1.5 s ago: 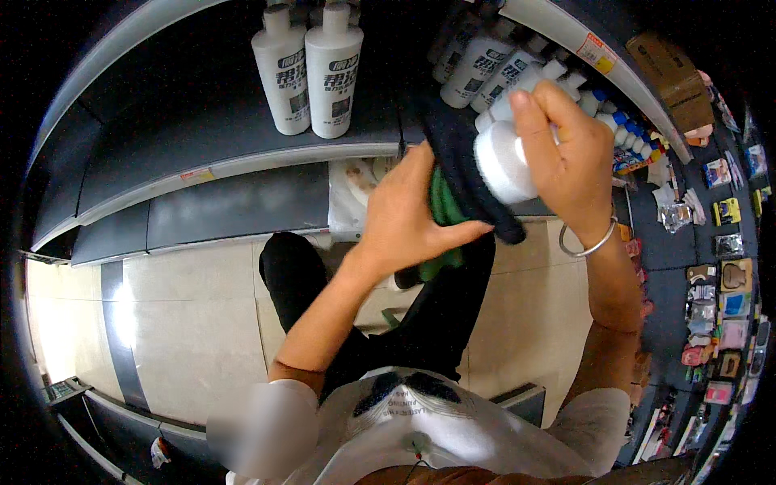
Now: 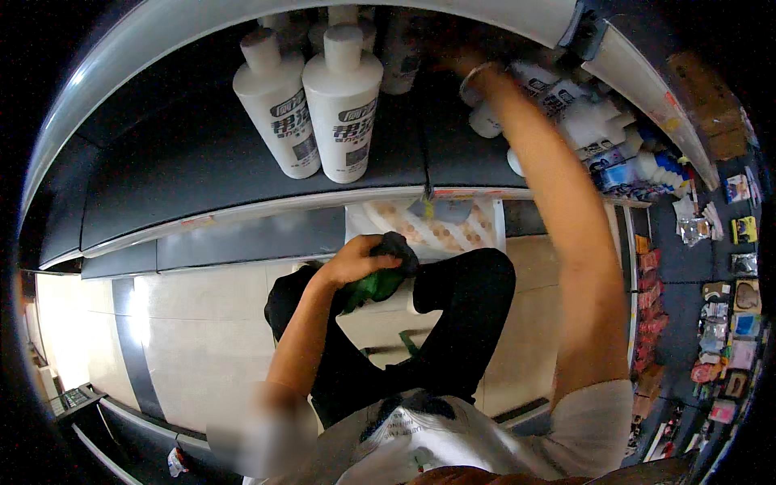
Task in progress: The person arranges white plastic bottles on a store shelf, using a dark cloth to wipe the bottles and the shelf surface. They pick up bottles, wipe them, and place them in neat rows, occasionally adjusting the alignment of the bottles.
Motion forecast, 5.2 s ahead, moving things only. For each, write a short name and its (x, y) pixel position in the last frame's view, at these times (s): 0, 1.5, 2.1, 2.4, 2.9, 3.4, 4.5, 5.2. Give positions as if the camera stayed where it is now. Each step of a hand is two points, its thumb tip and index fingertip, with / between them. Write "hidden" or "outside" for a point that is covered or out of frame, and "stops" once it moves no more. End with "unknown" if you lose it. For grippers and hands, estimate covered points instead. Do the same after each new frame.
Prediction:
dark navy and green cloth: (381, 273) (380, 269) (420, 251) (497, 169) (483, 166) (352, 250) (398, 250) (381, 244)
white plastic bottle: (401, 58) (391, 45) (391, 45) (391, 45) (391, 45) (391, 45) hidden hidden
white plastic bottle: (491, 113) (500, 79) (502, 129) (493, 165) (474, 171) (420, 78) (436, 59) (434, 52)
left hand: (396, 263)/(396, 255) (390, 260)/(388, 251) (404, 265)/(410, 236) (515, 191)/(513, 125) (448, 191)/(450, 154) (356, 257)/(346, 245) (396, 263)/(392, 253) (377, 252)/(370, 245)
right hand: (415, 57)/(415, 34) (473, 101)/(516, 94) (447, 144)/(494, 129) (443, 166)/(473, 133) (437, 176)/(474, 139) (380, 117)/(421, 87) (426, 114)/(444, 88) outside

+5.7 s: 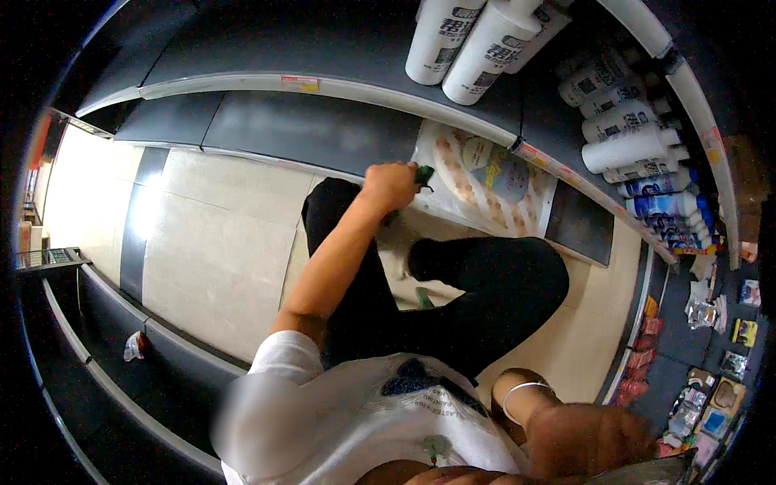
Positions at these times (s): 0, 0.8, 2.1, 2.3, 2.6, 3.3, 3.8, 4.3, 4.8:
dark navy and green cloth: (421, 177) (364, 147) hidden hidden hidden (397, 181) stops
white plastic bottle: (592, 78) (592, 78) (592, 78) (592, 78) (592, 78) (592, 78) (588, 79) (554, 66) (529, 47)
left hand: (415, 187)/(407, 176) (360, 137)/(354, 134) (388, 194)/(381, 186) (387, 196)/(383, 187) (376, 188)/(372, 182) (391, 188)/(388, 181) stops
right hand: outside/(630, 484) (573, 352)/(559, 350) (368, 239)/(367, 238) (369, 240)/(372, 239) (401, 217)/(398, 214) (602, 76)/(621, 72) (614, 68)/(628, 54) (573, 41)/(581, 29) (538, 23)/(554, 14)

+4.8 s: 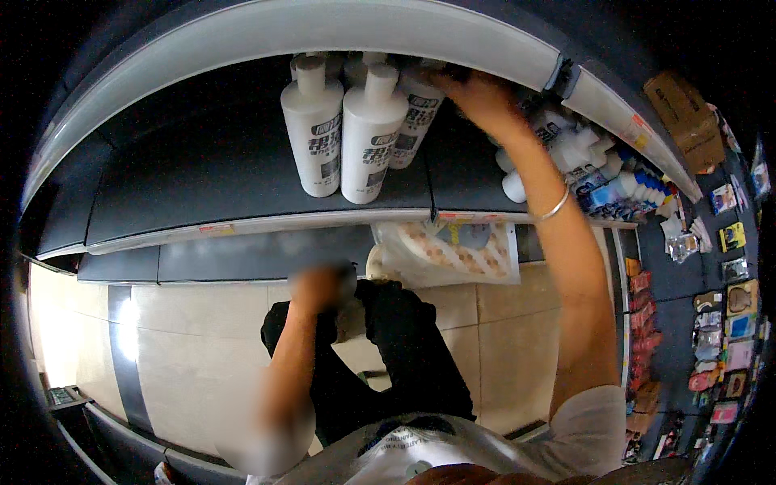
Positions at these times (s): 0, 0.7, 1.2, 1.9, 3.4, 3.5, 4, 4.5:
dark navy and green cloth: (343, 279) (344, 287) (344, 298) (343, 298) (345, 298) (347, 296) (351, 299) (346, 295)
white plastic bottle: (415, 119) (425, 114) (426, 79) stops
white plastic bottle: (533, 173) (533, 173) (533, 173) (546, 160) (425, 138) (427, 140) (415, 138) (414, 139)
left hand: (338, 282)/(333, 274) (343, 287)/(350, 270) (348, 287)/(349, 275) (342, 285)/(349, 273) (340, 290)/(334, 279) (343, 289)/(338, 278) (349, 294)/(343, 287) (336, 297)/(335, 287)
right hand: (419, 80)/(436, 56) (401, 151)/(429, 120) (519, 177)/(538, 169) (513, 170)/(545, 172) (393, 194)/(418, 146) (391, 194)/(410, 151) (390, 202)/(417, 153) (392, 200)/(414, 159)

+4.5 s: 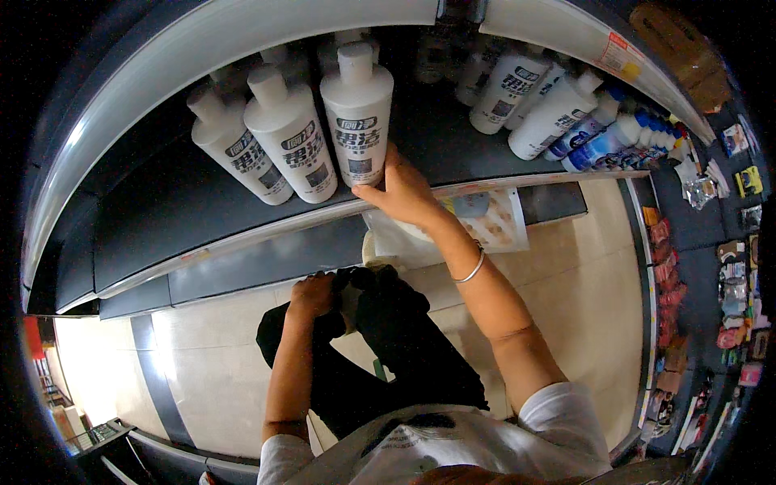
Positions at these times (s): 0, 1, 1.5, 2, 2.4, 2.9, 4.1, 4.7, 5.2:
dark navy and green cloth: (343, 289) (343, 281) (345, 283) (388, 252) (442, 158) hidden (364, 237) (363, 242) (367, 249)
white plastic bottle: (434, 55) (429, 54) (385, 51) (383, 40) hidden hidden hidden hidden hidden
white plastic bottle: (508, 91) (508, 91) (508, 91) (508, 91) (508, 91) (508, 91) (515, 90) (447, 77) (391, 60)
left hand: (333, 292)/(331, 282) (336, 286)/(334, 278) (335, 277)/(329, 267) (357, 265)/(365, 248) (362, 241)/(376, 241) (356, 235)/(367, 236) (342, 224)/(368, 223) (340, 243)/(361, 235) (341, 253)/(366, 248)
right hand: (356, 190)/(373, 140) (404, 61)/(425, 36) (376, 79)/(380, 61) (392, 264)/(397, 231) (433, 144)/(443, 110) (399, 91)/(401, 71) (493, 117)/(514, 103) (428, 113)/(450, 97) (380, 102)/(391, 85)

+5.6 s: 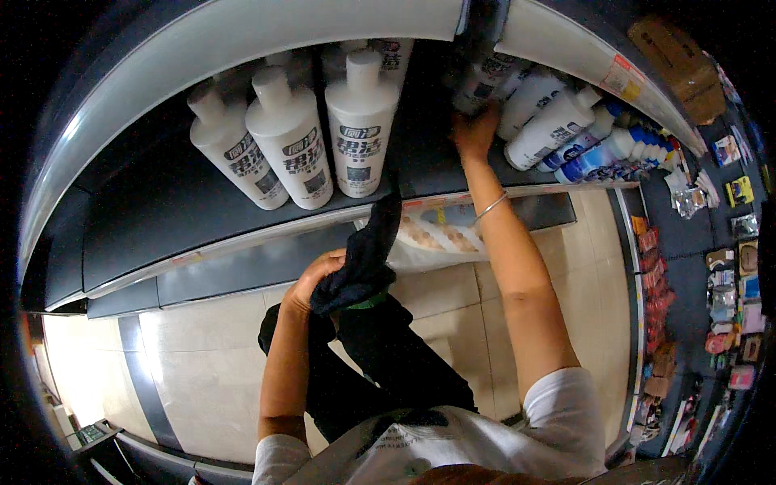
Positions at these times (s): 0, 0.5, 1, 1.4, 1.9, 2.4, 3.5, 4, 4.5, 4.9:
dark navy and green cloth: (366, 261) (364, 258) (361, 254) (371, 250) (380, 251) (373, 271) (370, 265) (371, 263) (489, 266) (478, 193)
white plastic bottle: (484, 82) (481, 80) (470, 83) (418, 86) (415, 92) (413, 98) (413, 98) (413, 98) hidden hidden
white plastic bottle: (549, 130) (549, 130) (549, 130) (549, 130) (549, 130) (549, 130) (491, 138) (436, 135) (448, 147) (448, 147)
left hand: (344, 265)/(366, 258) (342, 264)/(366, 254) (342, 257)/(363, 246) (352, 246)/(373, 239) (362, 249)/(380, 246) (357, 269)/(370, 255) (354, 266)/(369, 257) (355, 264)/(370, 253) (478, 305)/(476, 281) (258, 230)/(227, 213)
right hand: (455, 107)/(482, 97) (457, 99)/(489, 91) (440, 107)/(478, 94) (385, 134)/(417, 108) (413, 148)/(427, 116) (505, 203)/(507, 186) (442, 178)/(482, 155) (404, 201)/(439, 158) (530, 263)/(512, 231) (488, 149)/(500, 126)

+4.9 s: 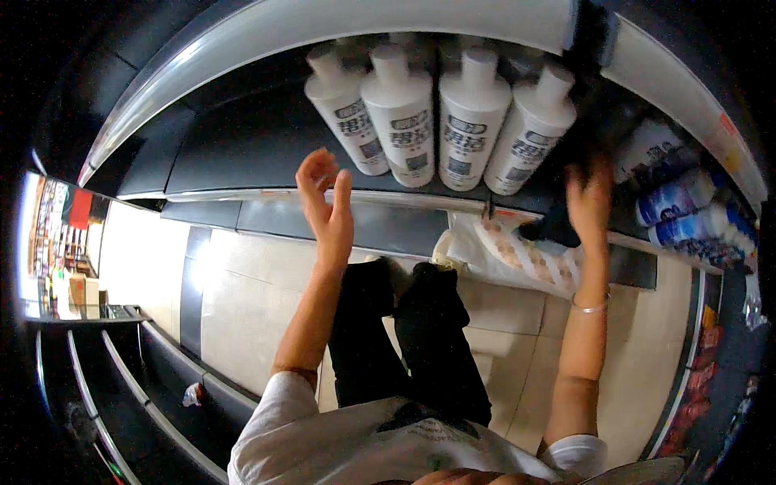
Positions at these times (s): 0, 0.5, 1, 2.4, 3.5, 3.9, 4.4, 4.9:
dark navy and green cloth: (561, 209) (549, 215) (558, 214) hidden (562, 184) hidden hidden hidden
left hand: (351, 175)/(328, 154) (378, 162)/(351, 142) (395, 172)/(346, 146) (362, 194)/(316, 177) (367, 192)/(321, 174) stops
right hand: (579, 168)/(596, 149) (557, 177)/(581, 157) (570, 183)/(588, 164) (508, 108)/(501, 91) (571, 161)/(587, 151) (550, 104)/(584, 102) (538, 104)/(557, 90) (524, 105)/(540, 88)

